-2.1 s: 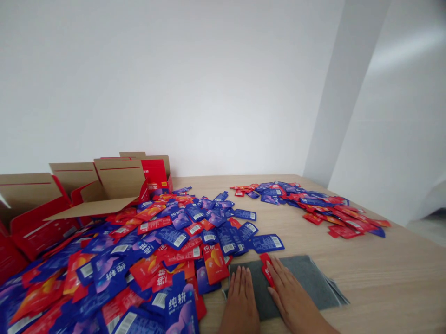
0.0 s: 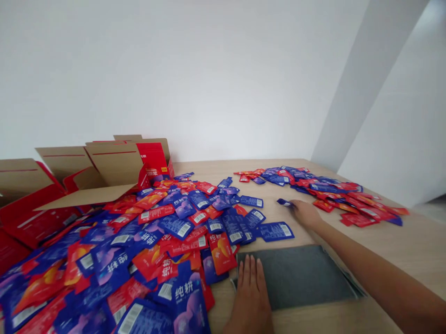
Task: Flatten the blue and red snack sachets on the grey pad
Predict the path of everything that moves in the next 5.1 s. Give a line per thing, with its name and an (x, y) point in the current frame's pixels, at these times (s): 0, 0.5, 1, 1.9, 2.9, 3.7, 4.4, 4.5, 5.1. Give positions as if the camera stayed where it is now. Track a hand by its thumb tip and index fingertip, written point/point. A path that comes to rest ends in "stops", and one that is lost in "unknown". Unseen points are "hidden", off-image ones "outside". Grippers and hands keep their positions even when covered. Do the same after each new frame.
blue snack sachet: (287, 204) (294, 286) (283, 260) (303, 277) (280, 261) (271, 270) (292, 267) (282, 261) (284, 260)
right hand: (294, 205)/(288, 202) (300, 265)/(287, 258) (283, 275)/(274, 254) (302, 273)/(289, 257) (278, 282)/(269, 258) (274, 291)/(260, 261) (300, 286)/(288, 260) (287, 280)/(278, 255) (295, 270)/(278, 249)

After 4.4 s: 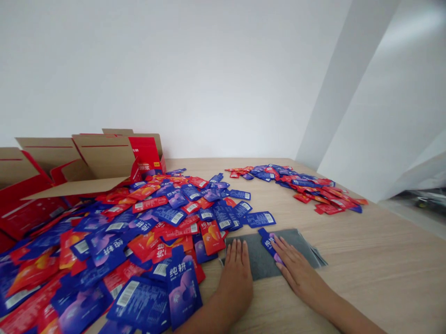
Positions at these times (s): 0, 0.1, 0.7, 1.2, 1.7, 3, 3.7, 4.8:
blue snack sachet: (272, 247) (264, 242) (265, 241) (209, 188) (205, 186) stops
red snack sachet: (302, 198) (302, 198) (302, 198) (302, 198) (300, 196) (281, 199) (258, 247) (271, 268)
right hand: (278, 262)/(269, 242) (268, 257)/(261, 239) (274, 249)/(261, 233) (224, 183)/(221, 182) (303, 198)/(303, 196) (279, 201)/(280, 199) (264, 251)/(256, 236) (267, 241)/(259, 225)

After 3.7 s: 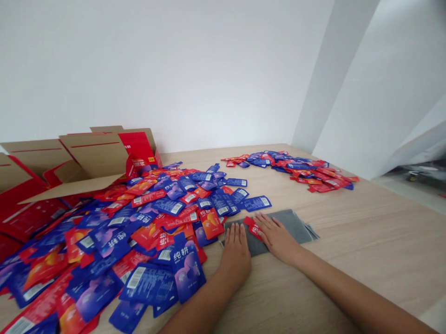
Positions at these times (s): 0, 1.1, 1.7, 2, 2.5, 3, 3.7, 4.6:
red snack sachet: (255, 228) (266, 244) (271, 235) (259, 243) (262, 230) (258, 235) (267, 226) hidden
right hand: (261, 231)/(253, 219) (263, 222)/(255, 208) (265, 230)/(261, 216) (254, 238)/(248, 224) (262, 240)/(257, 224) (261, 249)/(252, 227) (268, 236)/(263, 220) unknown

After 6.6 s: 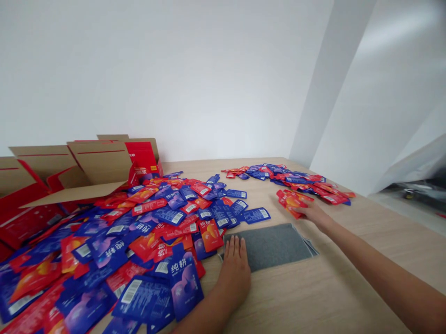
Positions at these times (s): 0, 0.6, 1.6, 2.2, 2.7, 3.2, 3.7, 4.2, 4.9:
red snack sachet: hidden (258, 234) (266, 233) (248, 240) (268, 241) (257, 238) (271, 244) (252, 234) (232, 219)

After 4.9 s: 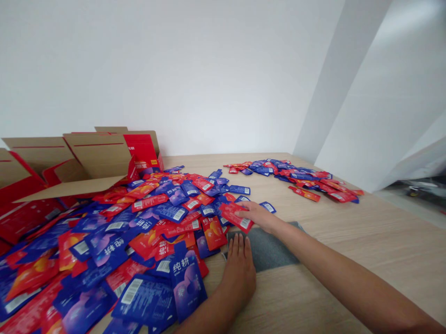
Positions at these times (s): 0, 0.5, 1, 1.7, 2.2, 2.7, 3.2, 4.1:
red snack sachet: (236, 216) (181, 200) stops
red snack sachet: (305, 194) (298, 190) (298, 198) (271, 238) (260, 245) (287, 244) (257, 251) (268, 234)
right hand: (236, 210)/(231, 205) (301, 196)/(300, 191) (301, 199)/(298, 197) (274, 251)/(266, 234) (259, 265)/(252, 240) (299, 260)/(278, 234) (263, 266)/(252, 248) (278, 240)/(263, 219)

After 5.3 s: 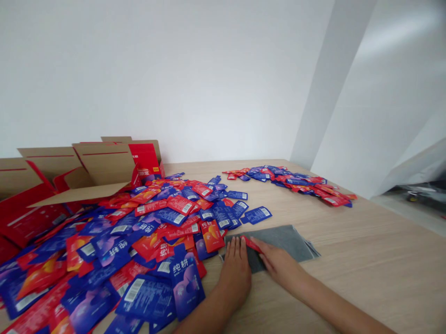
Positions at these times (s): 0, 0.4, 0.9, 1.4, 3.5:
red snack sachet: (253, 245) (266, 243) (259, 244) (265, 242) (176, 207)
small bunch of red and blue sachets: (237, 174) (237, 174) (237, 174) (237, 174) (264, 186)
right hand: (263, 254)/(250, 239) (271, 251)/(265, 234) (254, 259)/(254, 235) (265, 233)/(256, 223) (265, 194)/(262, 190)

